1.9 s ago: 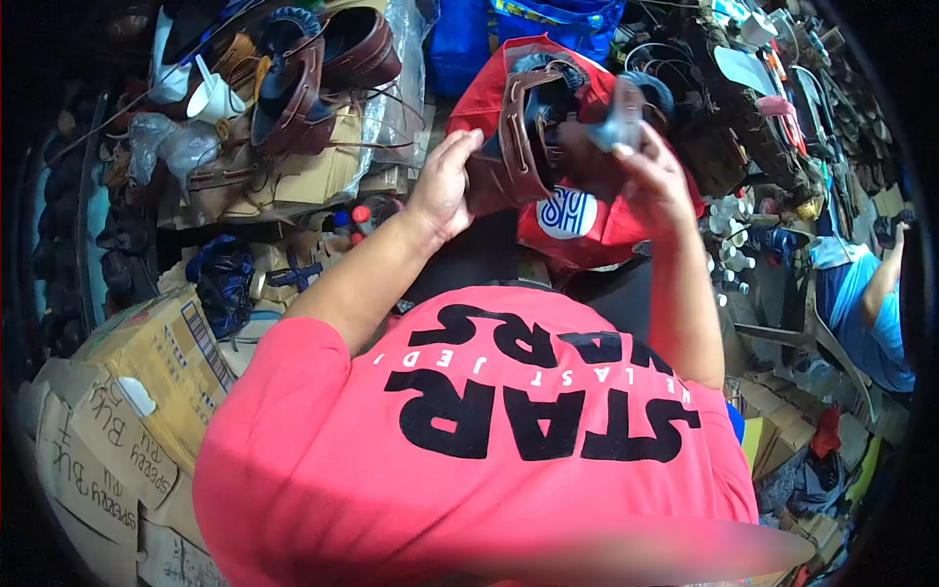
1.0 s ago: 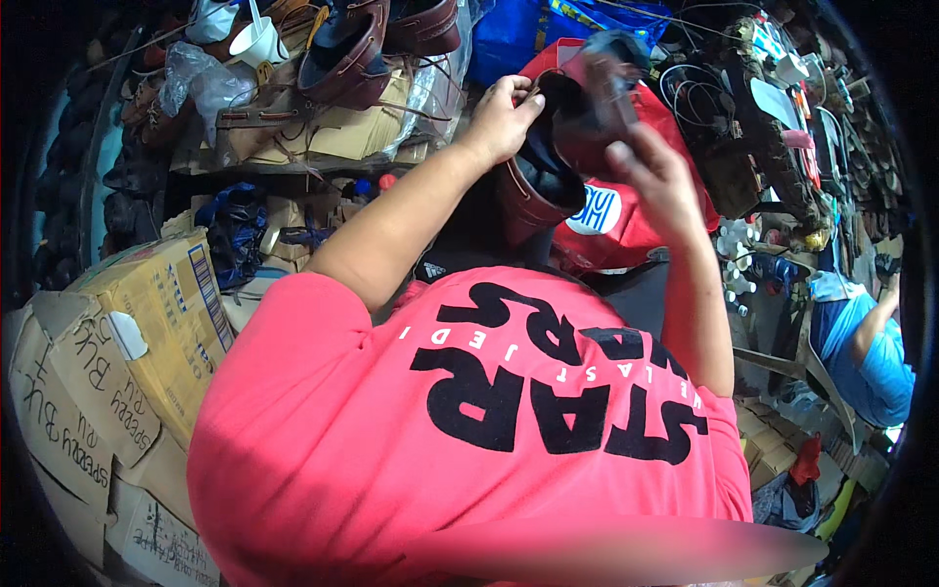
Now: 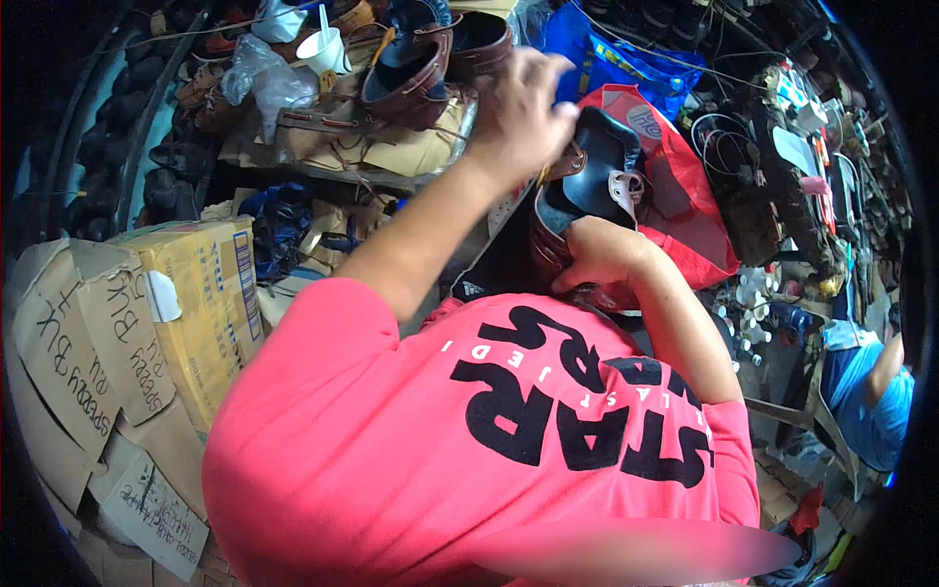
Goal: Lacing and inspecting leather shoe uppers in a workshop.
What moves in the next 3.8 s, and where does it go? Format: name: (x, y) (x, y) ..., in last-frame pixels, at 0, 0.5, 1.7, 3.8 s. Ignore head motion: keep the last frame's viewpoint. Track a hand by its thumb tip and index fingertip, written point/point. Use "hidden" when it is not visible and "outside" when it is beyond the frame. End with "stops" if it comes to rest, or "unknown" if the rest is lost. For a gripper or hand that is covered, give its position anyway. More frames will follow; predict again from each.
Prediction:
brown leather shoe upper: (546, 235) (569, 232) (547, 233) (544, 274)
brown leather shoe upper: (590, 191) (555, 179) (531, 192) (572, 239)
left hand: (580, 119)/(573, 88) (555, 280)/(540, 247) (525, 277)/(525, 253) (670, 190)/(694, 183)
right hand: (562, 292)/(580, 266) (626, 200)/(621, 188) (583, 191)/(578, 183) (599, 144)/(611, 130)

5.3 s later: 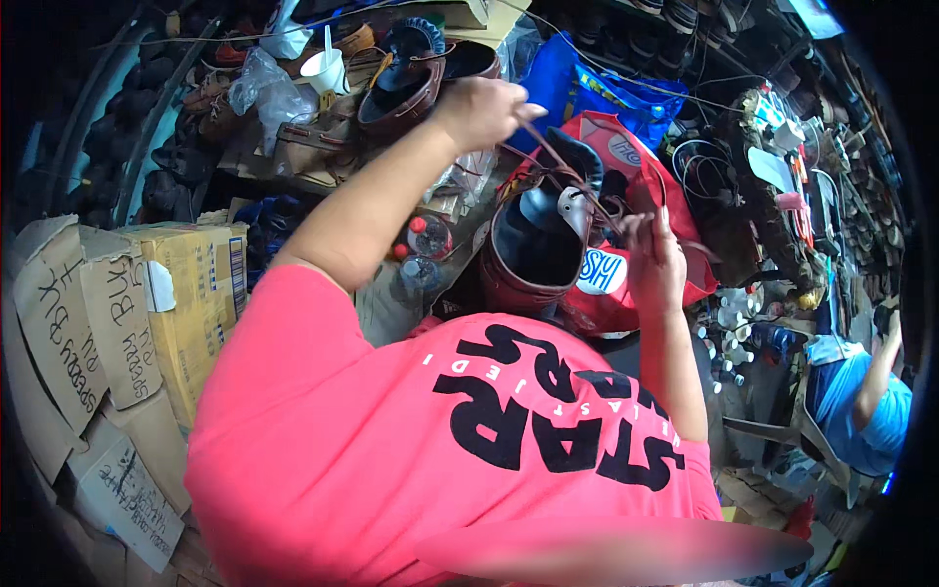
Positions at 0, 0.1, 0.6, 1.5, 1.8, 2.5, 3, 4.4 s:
brown leather shoe upper: (522, 264) (526, 265) (550, 268) (540, 266) (543, 265) (538, 264) (541, 262) (532, 261)
brown leather shoe upper: (546, 223) (549, 224) (581, 235) (577, 236) (576, 240) (563, 238) (568, 236) (552, 234)
left hand: (539, 114)/(506, 114) (505, 117)/(476, 117) (468, 154)/(447, 140) (559, 201)/(574, 162) (551, 202)/(548, 191) (587, 173)/(605, 159) (592, 190)/(596, 161) (581, 144)/(579, 172)
right hand: (665, 213)/(642, 238) (666, 236)/(654, 266) (648, 247)/(663, 236) (640, 231)/(632, 232) (632, 191)/(619, 168) (617, 167)/(595, 166) (608, 169)/(601, 158) (573, 189)/(584, 179)

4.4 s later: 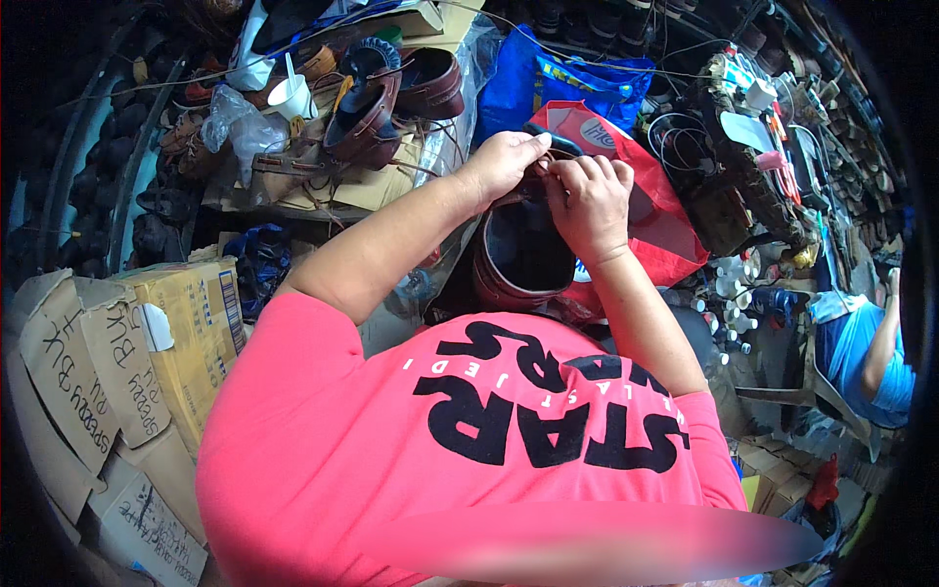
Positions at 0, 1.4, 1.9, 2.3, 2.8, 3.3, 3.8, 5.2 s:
brown leather shoe upper: (514, 257) (666, 473) (632, 531) hidden hidden hidden hidden hidden
brown leather shoe upper: (530, 227) (685, 474) (642, 529) hidden hidden hidden hidden hidden
red SM shopping bag: (631, 205) (631, 205) (631, 205) (631, 205) (587, 215) (599, 212) stops
brown shoe upper with dark lining: hidden hidden hidden hidden hidden (600, 259) (575, 277) (606, 214)
left hand: (547, 134)/(550, 162) (642, 288)/(672, 242) (640, 271)/(669, 226) (614, 209)/(632, 167) (574, 211)/(568, 192) (578, 191)/(580, 177) (565, 278)/(574, 273) (567, 289)/(586, 289)
right hand: (545, 180)/(554, 169) (679, 514)/(695, 481) (647, 550)/(654, 543) (701, 356)/(710, 336) (593, 286)/(596, 280) (592, 335)/(583, 332) (598, 333)/(590, 336) (626, 254)/(627, 232)

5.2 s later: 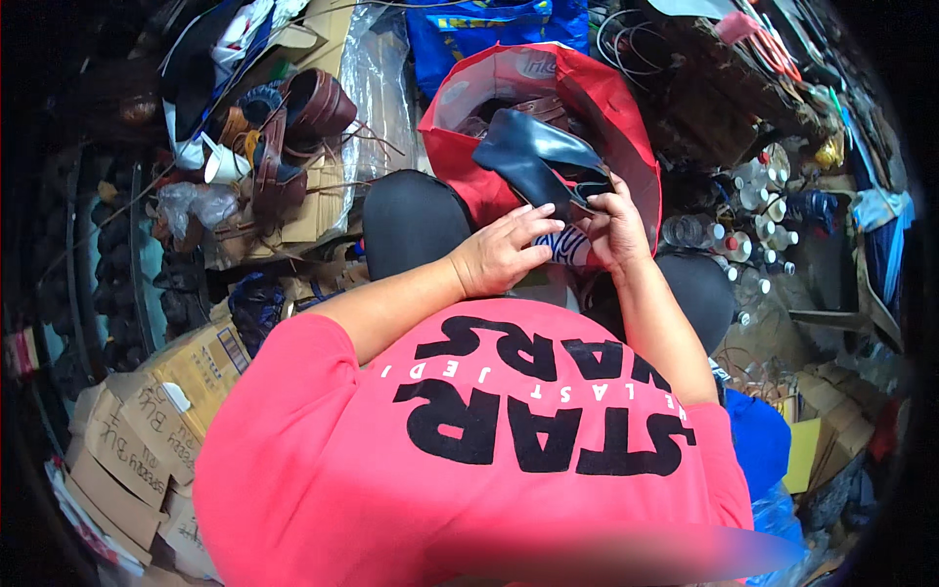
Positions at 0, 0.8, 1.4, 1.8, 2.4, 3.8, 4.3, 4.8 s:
red SM shopping bag: (540, 147) (540, 147) (537, 162) (540, 160) (542, 176) (539, 175) (543, 166) (500, 126)
brown shoe upper with dark lining: (543, 161) (551, 151) (638, 157) (629, 156) (628, 152) (631, 148) (635, 148) (621, 147)
brown shoe upper with dark lining: hidden hidden hidden hidden hidden hidden (506, 148) (454, 148)
left hand: (530, 257)/(548, 253) (473, 109)/(500, 114) (509, 207)/(494, 204) (582, 183)/(576, 171) (516, 224)/(506, 220) (487, 169)/(469, 147) (498, 117)/(489, 121) (365, 79)/(391, 91)
right hand: (594, 197)/(596, 168) (667, 171)/(625, 146) (666, 147)/(655, 131) (649, 148)/(645, 132) (641, 146)/(640, 132) (640, 152)/(640, 138) (645, 146)/(644, 132) (644, 146)/(638, 123)

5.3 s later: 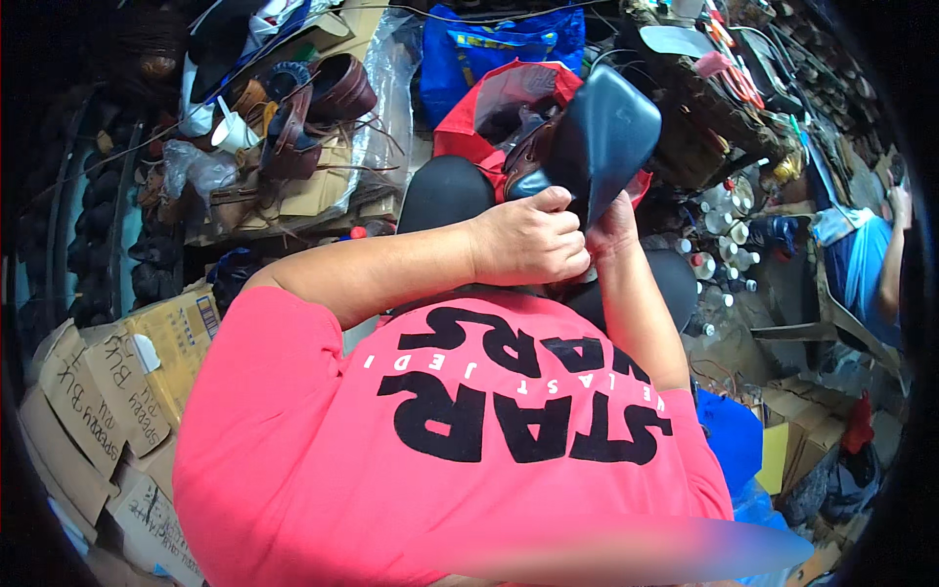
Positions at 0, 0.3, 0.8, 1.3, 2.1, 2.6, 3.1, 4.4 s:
red SM shopping bag: (514, 129) (514, 129) (514, 129) (514, 129) (561, 173) (545, 163) stops
brown shoe upper with dark lining: (594, 213) (597, 220) (582, 168) (551, 273) (573, 261) (565, 248) (573, 250) (571, 203)
brown shoe upper with dark lining: (599, 139) (591, 138) (530, 112) (534, 147) (536, 169) stops
left hand: (566, 260)/(561, 257) (566, 256)/(564, 256) (539, 183)/(537, 170) (539, 178)/(541, 167) (633, 246)/(636, 252) (591, 224)/(597, 216) (585, 239)/(594, 226) (528, 227)/(537, 242)
right hand: (601, 165)/(573, 157) (605, 166)/(576, 154) (592, 168)/(586, 150) (552, 280)/(539, 266) (567, 281)/(564, 275) (563, 279)/(567, 278) (566, 286)/(569, 283) (571, 234)/(573, 217)

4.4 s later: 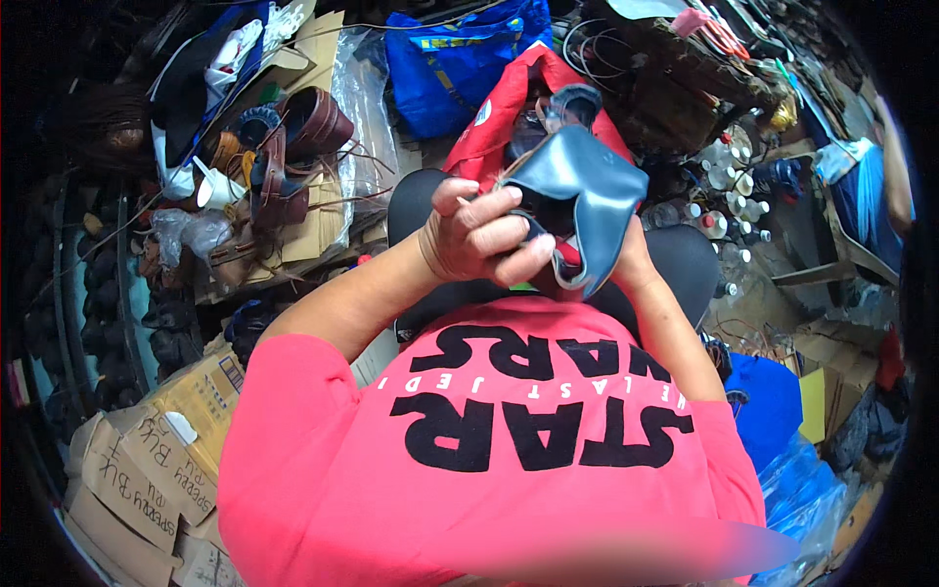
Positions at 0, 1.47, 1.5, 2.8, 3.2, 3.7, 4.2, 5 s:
brown shoe upper with dark lining: (572, 198) (582, 225) (586, 224) (561, 246) (571, 227) (595, 217) (558, 96) (513, 162)
brown shoe upper with dark lining: (529, 161) (529, 161) (529, 161) (540, 172) (540, 145) (515, 124) (468, 209) (471, 204)
left hand: (533, 236)/(545, 253) (578, 238)/(561, 226) (578, 247)/(564, 238) (537, 175)/(541, 162) (533, 137)/(525, 129) (441, 63)/(435, 67) (428, 123)/(418, 130) (447, 120)/(427, 134)
right hand: (578, 226)/(577, 208) (587, 211)/(585, 200) (591, 212)/(588, 202) (570, 239)/(572, 242) (590, 212)/(583, 205) (629, 189)/(621, 170) (544, 201)/(540, 183) (517, 285)/(511, 209)

